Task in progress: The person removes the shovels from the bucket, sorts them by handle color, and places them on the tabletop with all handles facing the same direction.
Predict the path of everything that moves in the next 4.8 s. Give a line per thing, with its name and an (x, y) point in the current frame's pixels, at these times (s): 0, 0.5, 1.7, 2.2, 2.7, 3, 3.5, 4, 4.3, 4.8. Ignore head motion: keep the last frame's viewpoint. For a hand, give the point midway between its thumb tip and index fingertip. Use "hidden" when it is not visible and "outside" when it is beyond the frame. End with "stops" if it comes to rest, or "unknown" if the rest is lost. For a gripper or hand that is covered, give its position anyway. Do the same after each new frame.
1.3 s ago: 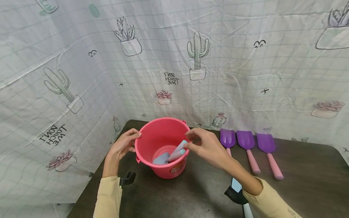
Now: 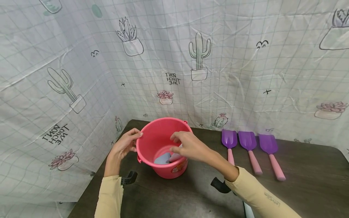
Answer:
light blue toy trowel: (173, 159) (173, 159) (171, 160) (170, 161) (169, 161) (168, 161) (165, 156) (166, 149) (166, 146) (168, 140)
right hand: (177, 145) (176, 147) (175, 154) (178, 158) (179, 159) (178, 158) (174, 152) (177, 144) (178, 141) (182, 135)

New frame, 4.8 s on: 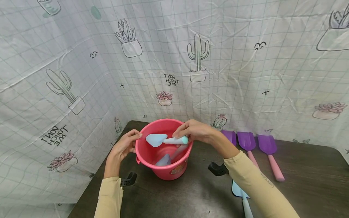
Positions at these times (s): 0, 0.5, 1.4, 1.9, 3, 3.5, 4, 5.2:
light blue toy trowel: (167, 140) (169, 134) (178, 123) (183, 121) (198, 118) (205, 118) (208, 120) (219, 125)
right hand: (181, 136) (184, 132) (190, 127) (195, 124) (210, 120) (217, 121) (222, 123) (233, 129)

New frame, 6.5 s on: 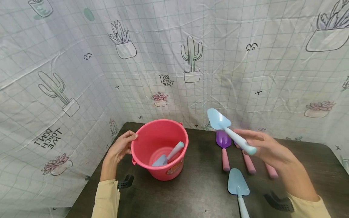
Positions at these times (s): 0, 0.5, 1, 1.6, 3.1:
light blue toy trowel: (230, 132) (237, 135) (245, 141) (255, 150) (267, 170)
right hand: (244, 137) (253, 143) (259, 149) (267, 157) (279, 177)

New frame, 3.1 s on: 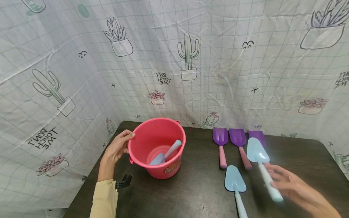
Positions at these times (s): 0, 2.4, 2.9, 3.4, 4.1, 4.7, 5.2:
light blue toy trowel: (262, 168) hidden hidden (253, 187) stops

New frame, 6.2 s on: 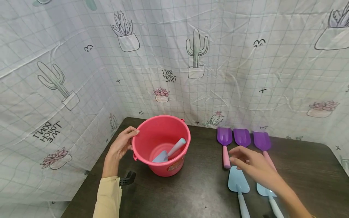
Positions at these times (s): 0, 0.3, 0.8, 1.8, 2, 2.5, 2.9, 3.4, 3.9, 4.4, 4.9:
right hand: (234, 156) (226, 151) (211, 146) (185, 138) (183, 138) (180, 138) (178, 138) (175, 140) (172, 144) stops

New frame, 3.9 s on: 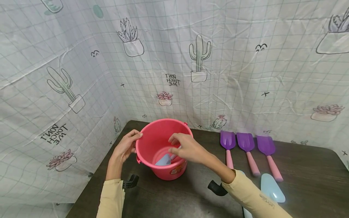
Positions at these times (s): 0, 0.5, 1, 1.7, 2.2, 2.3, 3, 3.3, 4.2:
right hand: (175, 147) (174, 147) (174, 146) (174, 145) (174, 146) (174, 146) (176, 151) (177, 153) (180, 158)

